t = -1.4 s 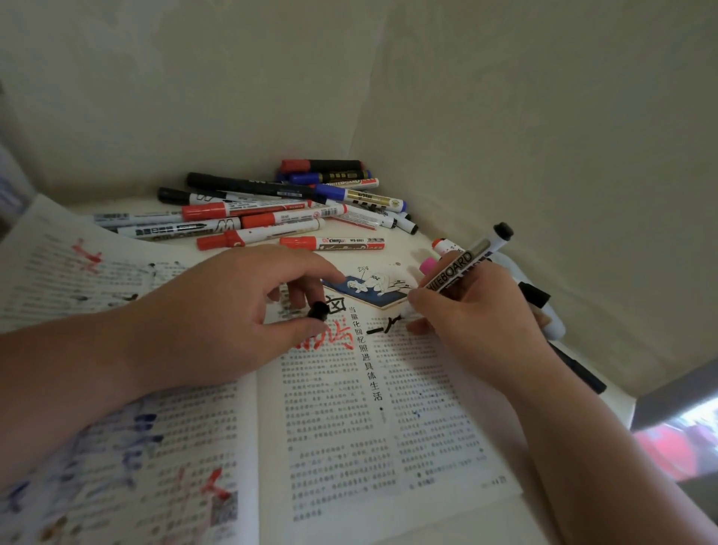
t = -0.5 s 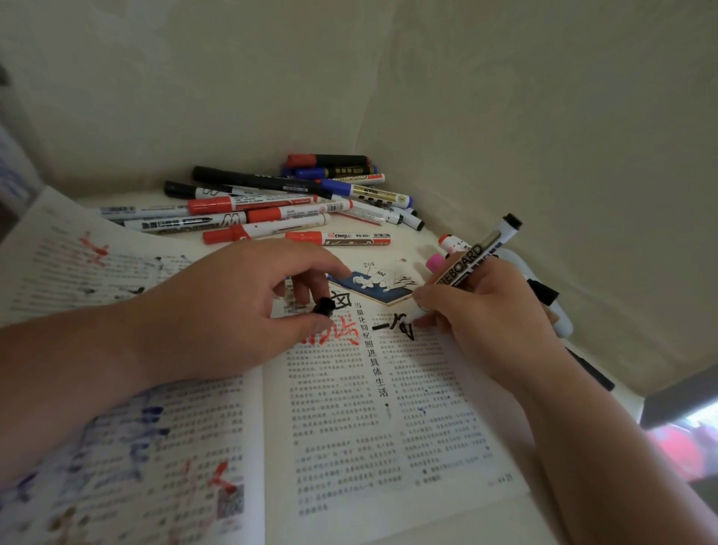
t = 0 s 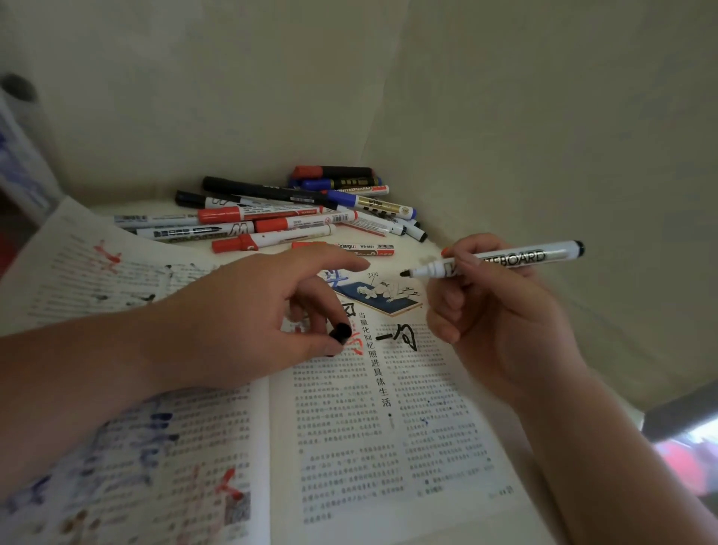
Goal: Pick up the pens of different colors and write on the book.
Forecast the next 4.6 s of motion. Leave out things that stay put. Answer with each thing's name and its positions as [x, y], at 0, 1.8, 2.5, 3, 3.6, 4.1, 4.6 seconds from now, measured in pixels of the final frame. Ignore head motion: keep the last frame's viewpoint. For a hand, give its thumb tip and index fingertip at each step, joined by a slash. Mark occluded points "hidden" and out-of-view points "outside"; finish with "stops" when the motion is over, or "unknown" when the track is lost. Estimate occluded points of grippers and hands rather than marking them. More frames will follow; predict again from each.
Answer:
white whiteboard marker with black ends: [499, 260] [303, 215] hidden hidden outside stops
black marker cap: [340, 333] [326, 293] hidden hidden outside stops
red-labelled whiteboard marker: [353, 249] [353, 249] [353, 249] [353, 249] [353, 249] [364, 243] [376, 235]
wide red marker cap: [305, 245] [305, 245] [305, 245] [305, 245] [305, 245] [353, 226] [411, 202]
left hand: [350, 347]/[378, 263] [332, 285]/[330, 212] unknown
right hand: [451, 262]/[455, 260] [398, 256]/[390, 221] unknown

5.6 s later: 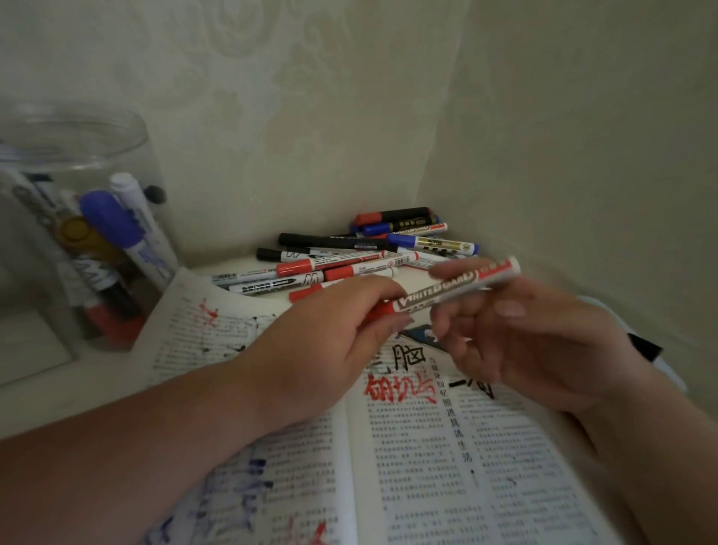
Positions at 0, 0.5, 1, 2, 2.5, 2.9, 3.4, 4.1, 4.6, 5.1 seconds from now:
red-labelled whiteboard marker: [449, 290] [503, 286] [454, 349] [481, 321] [474, 339] [464, 337] [473, 333] [503, 281] [444, 300] [423, 297]
wide red marker cap: [381, 311] [368, 292] [355, 273] [386, 314] [387, 330] [385, 332] [383, 335] [392, 351] [401, 354] [394, 349]
left hand: [412, 310]/[418, 304] [443, 318]/[413, 348] [369, 280]/[361, 319] [406, 333]/[396, 333] [411, 353]/[403, 341] [408, 357]/[401, 345] [410, 362]/[398, 351] [420, 388]/[407, 366] [426, 385]/[403, 370] [418, 374]/[397, 371]
right hand: [488, 311]/[429, 273] [453, 274]/[439, 310] [425, 391]/[401, 374] [430, 365]/[439, 363] [425, 379]/[436, 376] [423, 371]/[433, 372] [430, 367]/[441, 369] [464, 323]/[459, 314] [407, 337]/[405, 338] [385, 335]/[391, 339]

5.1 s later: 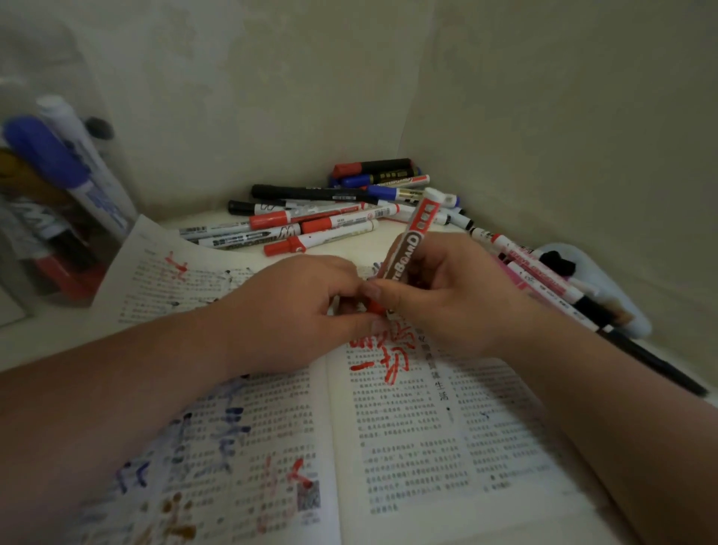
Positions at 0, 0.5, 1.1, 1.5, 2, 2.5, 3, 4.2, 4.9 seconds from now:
red-labelled whiteboard marker: [404, 249] [415, 251] outside [63, 156] [63, 156] [63, 156] hidden hidden hidden
wide red marker cap: [376, 306] [374, 297] outside hidden hidden hidden hidden hidden hidden
white retractable marker with red button: [320, 237] [320, 237] [320, 237] [320, 237] [320, 237] [307, 234] [522, 145] [513, 282] [502, 315]
left hand: [396, 318]/[376, 318] [396, 317]/[381, 310] [331, 247]/[343, 275] [334, 245]/[320, 290] [354, 284]/[348, 296] [360, 294]/[349, 307] [364, 293]/[353, 302] stops
right hand: [363, 282]/[369, 285] [410, 224]/[447, 169] unknown

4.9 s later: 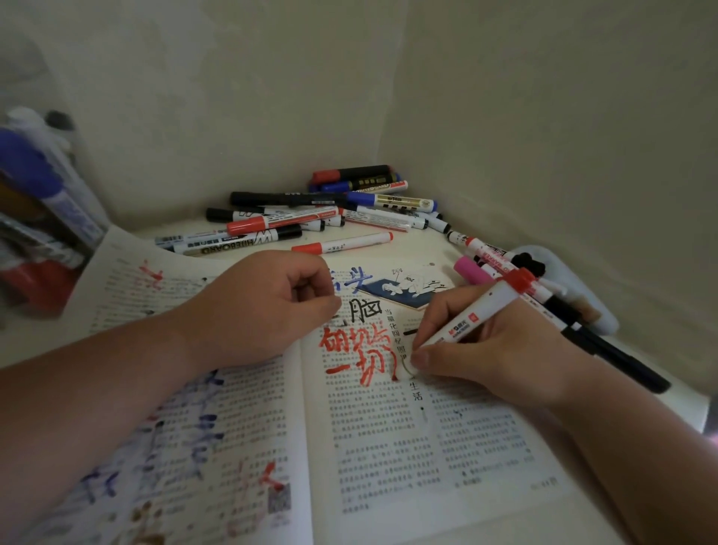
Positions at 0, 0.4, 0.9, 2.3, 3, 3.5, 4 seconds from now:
white retractable marker with red button: [473, 316] [473, 309] [474, 303] [434, 205] outside [21, 110] [21, 110]
left hand: [341, 300]/[331, 307] [342, 298]/[332, 306] [342, 300]/[334, 307] [342, 299]/[326, 308] [334, 294]/[325, 305] [308, 288]/[275, 300] [337, 295]/[317, 309]
right hand: [406, 357]/[419, 354] [408, 340]/[424, 342] [407, 334]/[429, 338] [467, 114]/[419, 196] outside outside [322, 239]/[305, 241]

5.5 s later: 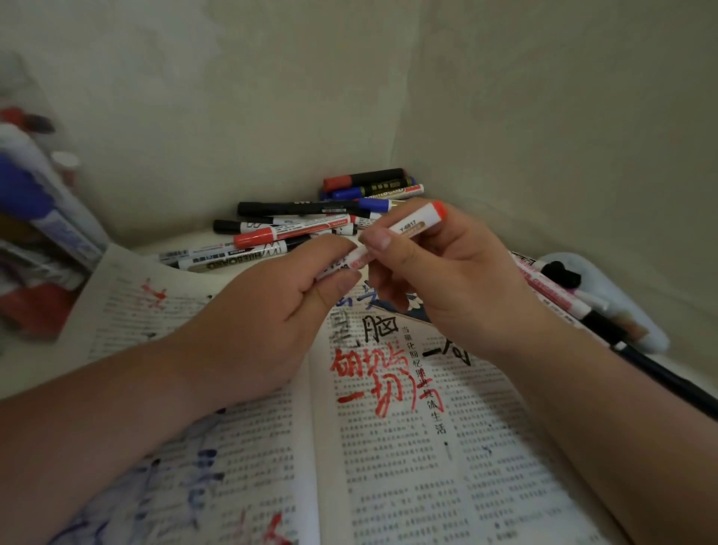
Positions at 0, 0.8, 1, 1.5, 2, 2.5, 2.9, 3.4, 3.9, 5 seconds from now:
slim white marker with red end: [381, 240] [503, 179] [538, 233] [518, 315] [529, 302] [517, 330] [535, 313] [536, 311] [525, 331] [534, 307]
slim red marker cap: hidden [317, 270] [315, 276] [318, 281] [320, 286] [323, 291] [347, 308] [356, 325] [357, 317] [357, 315]
left hand: [353, 269]/[377, 242] [324, 275]/[347, 234] [322, 284]/[352, 236] [338, 253]/[373, 216] [343, 279]/[363, 188] [324, 310]/[381, 265] [364, 330]/[378, 253] [377, 351]/[377, 317] [370, 346]/[379, 302] [368, 331]/[376, 304]
right hand: [373, 231]/[372, 243] [491, 162]/[470, 177] [488, 237]/[498, 235] [459, 338]/[457, 333] [472, 339]/[480, 343] [452, 372]/[464, 375] [462, 339]/[476, 349] [471, 344]/[486, 350] [466, 365]/[477, 368] [476, 342]/[484, 345]

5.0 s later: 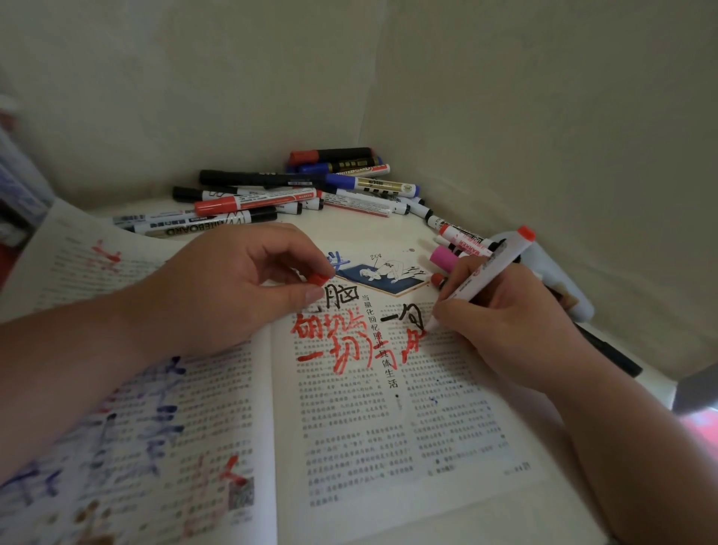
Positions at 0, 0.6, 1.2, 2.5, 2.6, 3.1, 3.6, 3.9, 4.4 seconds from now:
slim white marker with red end: [482, 278] [481, 277] [480, 288] [499, 266] [485, 248] [365, 235] [337, 237] [330, 211] outside
slim red marker cap: [317, 280] [319, 278] [321, 276] [323, 300] [326, 301] [323, 303] [318, 299] [304, 275] outside
left hand: [328, 293]/[336, 268] [326, 283]/[335, 270] [323, 292]/[328, 264] [325, 321]/[342, 269] [324, 322]/[343, 267] [328, 318]/[344, 254] [324, 308]/[335, 257] [320, 292]/[320, 218] [275, 213]/[272, 211]
right hand: [429, 308]/[436, 310] [426, 306]/[439, 315] [424, 328]/[444, 333] [445, 282]/[444, 278] [408, 279]/[421, 273] [325, 260]/[333, 270] [305, 272]/[302, 276] [307, 218]/[343, 119] outside

